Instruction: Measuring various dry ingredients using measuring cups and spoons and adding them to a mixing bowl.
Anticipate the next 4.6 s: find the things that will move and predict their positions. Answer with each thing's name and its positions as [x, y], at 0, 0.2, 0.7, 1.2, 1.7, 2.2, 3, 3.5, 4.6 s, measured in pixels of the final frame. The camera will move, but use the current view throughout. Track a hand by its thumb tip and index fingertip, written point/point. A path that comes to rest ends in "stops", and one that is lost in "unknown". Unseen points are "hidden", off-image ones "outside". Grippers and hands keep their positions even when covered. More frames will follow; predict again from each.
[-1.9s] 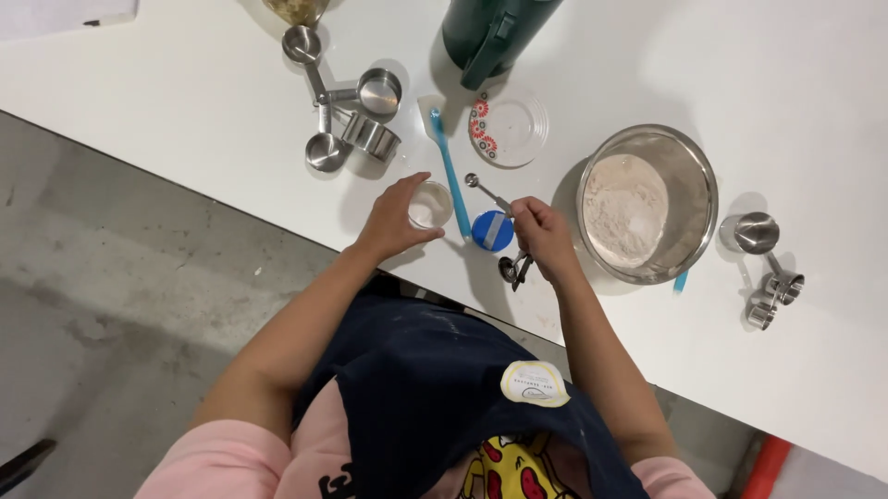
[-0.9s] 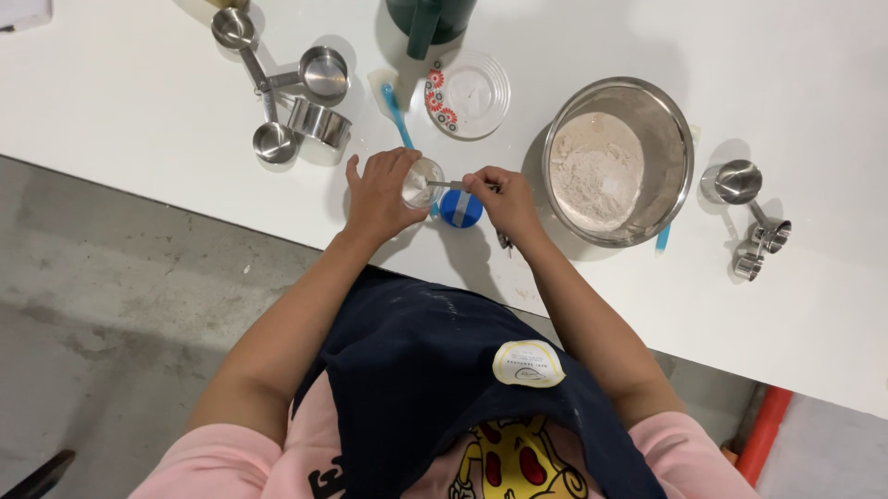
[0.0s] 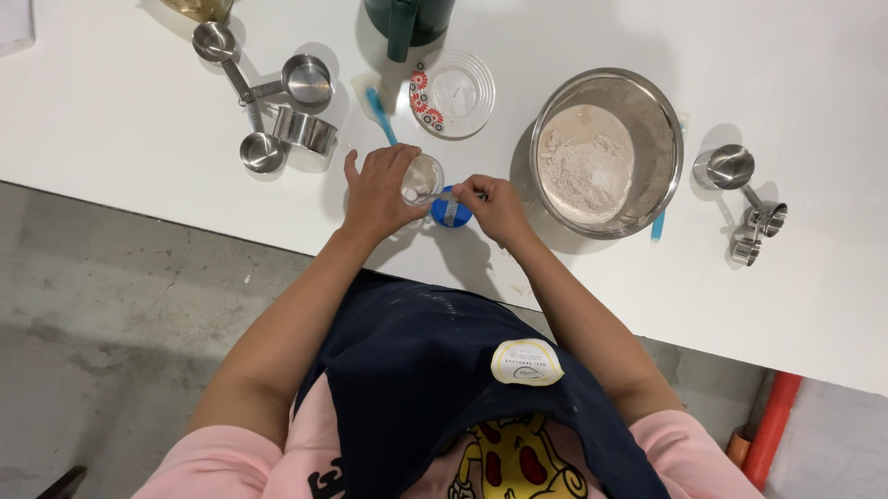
set of steel measuring spoons: [465, 197] [501, 211] [661, 216] [603, 230] [505, 204] stops
small clear jar of white powder: [419, 180] [412, 178] [377, 162] [371, 165] hidden hidden [377, 196] [378, 199] [363, 147]
round blue lid with tape strip: [451, 208] [451, 208] [451, 208] [459, 196] [404, 159] [381, 154] [376, 185] [374, 188] [361, 131]
left hand: [431, 211]/[416, 151] [426, 210]/[409, 152] [401, 189]/[377, 132] [459, 227]/[482, 196] [424, 184]/[415, 137] [408, 168]/[382, 126] [388, 219]/[370, 160] [383, 224]/[368, 163] [388, 219]/[380, 185]
right hand: [454, 192]/[460, 202] [486, 178]/[484, 191] [645, 200]/[650, 191] [591, 233]/[592, 224] [489, 208]/[478, 195] [431, 188]/[424, 160] [360, 196]/[387, 164] [372, 222]/[345, 163] [409, 198]/[417, 145]

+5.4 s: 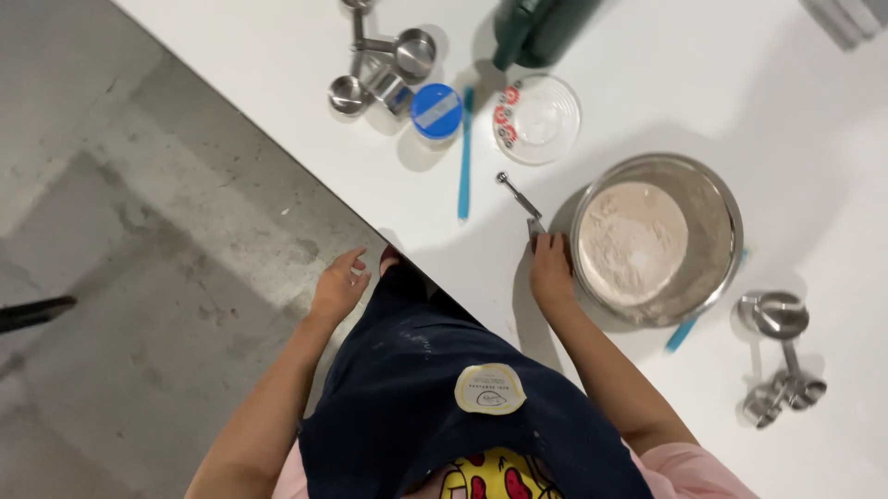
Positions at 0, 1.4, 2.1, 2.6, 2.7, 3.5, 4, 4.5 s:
set of steel measuring spoons: [531, 216] [335, 282] [53, 424] outside outside outside outside outside
left hand: [368, 275]/[363, 250] [207, 335]/[204, 313] [6, 429]/[3, 419] outside outside outside outside outside
right hand: [541, 252]/[540, 244] [348, 272]/[351, 268] [112, 364]/[142, 359] outside/[3, 409] outside outside outside outside

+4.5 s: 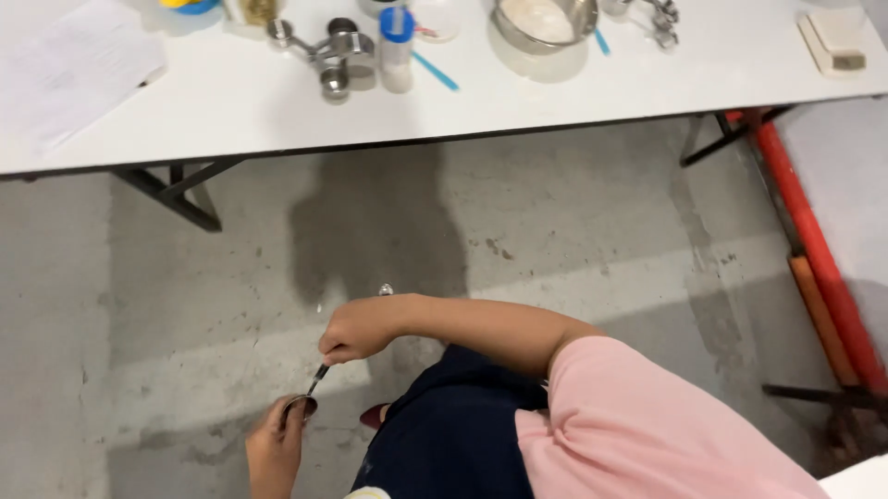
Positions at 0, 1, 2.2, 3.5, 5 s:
set of steel measuring spoons: [325, 367] [405, 295] outside outside [625, 394]
jar of yellow-brown powder: hidden hidden outside outside [626, 366]
round beige jar lid: hidden hidden hidden outside [615, 378]
left hand: [298, 403]/[301, 399] [375, 368]/[397, 379] outside outside [643, 342]/[599, 404]
right hand: [329, 366]/[347, 356] [422, 289]/[430, 287] outside/[220, 495] outside [652, 358]/[625, 380]

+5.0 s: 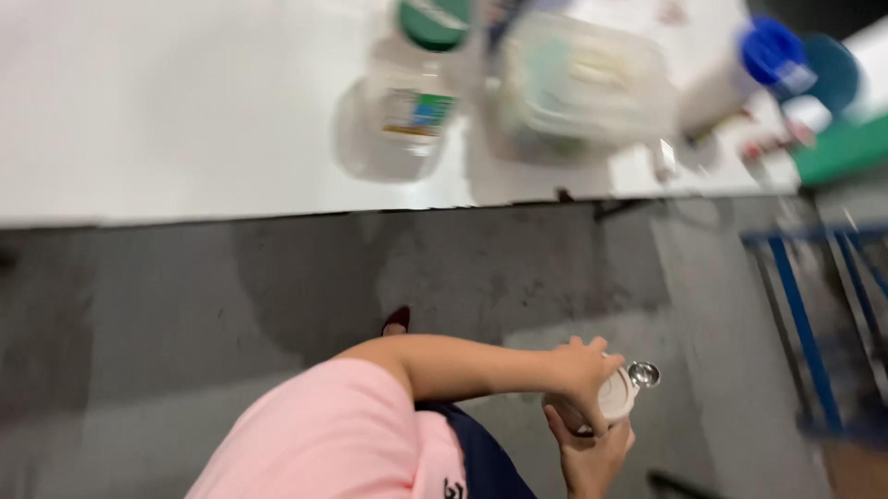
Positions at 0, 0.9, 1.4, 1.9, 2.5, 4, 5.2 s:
set of steel measuring spoons: [635, 385] outside outside outside outside outside outside
jar of yellow-brown powder: [588, 405] outside outside outside outside stops
round beige jar lid: [608, 394] outside outside outside outside outside outside
left hand: [594, 437]/[616, 368] outside outside outside outside outside outside
right hand: [547, 411]/[605, 393] outside outside outside outside outside outside

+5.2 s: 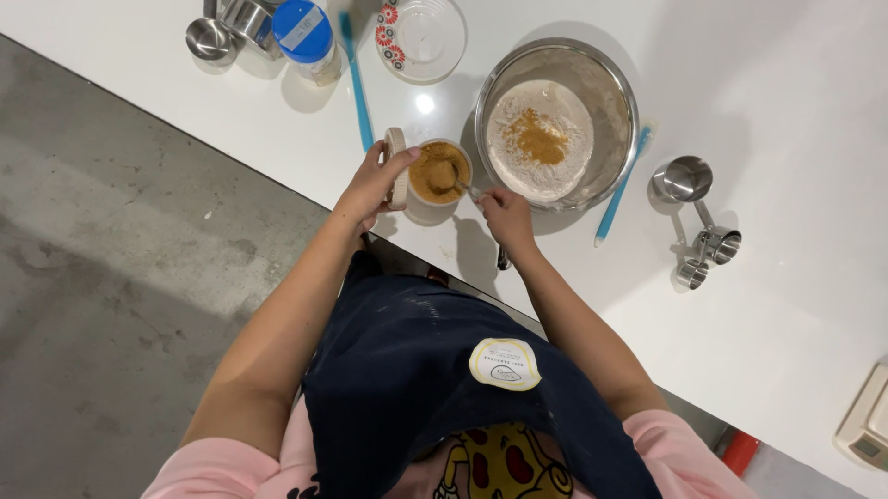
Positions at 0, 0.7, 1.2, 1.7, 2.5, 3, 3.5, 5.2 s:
set of steel measuring spoons: [486, 211] [572, 204] [630, 190] [596, 231] [444, 169] [445, 157] stops
jar of yellow-brown powder: [437, 176] [437, 176] [444, 171] [442, 173] [321, 264] [68, 257] outside hidden
round beige jar lid: [395, 169] [432, 164] [448, 164] [447, 169] [308, 265] outside outside hidden
left hand: [415, 152]/[385, 143] [458, 192]/[406, 120] [463, 207]/[449, 133] [460, 204]/[441, 131] [340, 290]/[281, 227] [17, 300]/outside outside unknown
right hand: [483, 198]/[479, 203] [567, 193]/[556, 194] [624, 199]/[627, 189] [584, 237]/[588, 228] [432, 146]/[437, 144] [94, 327]/[45, 216] outside outside

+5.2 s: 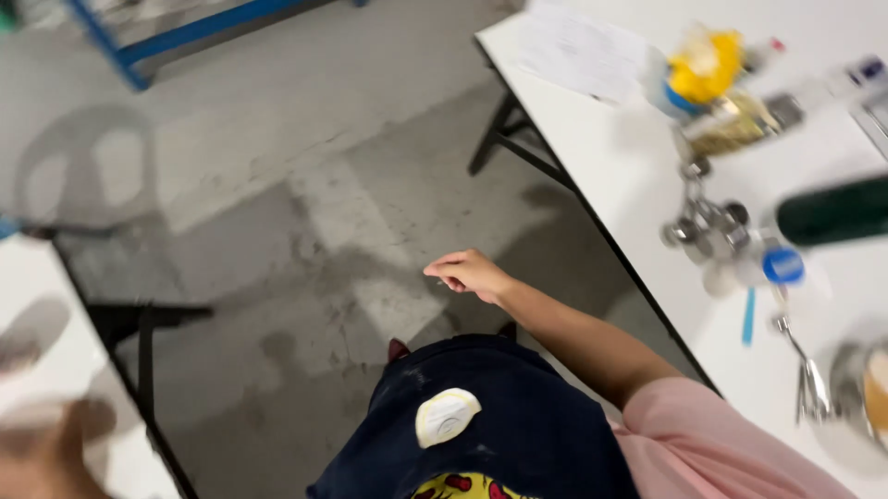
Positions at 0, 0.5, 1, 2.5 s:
right hand: [433, 274]/[428, 276] [585, 254]/[570, 269] [697, 295]/[681, 297] [742, 303]/[744, 298]

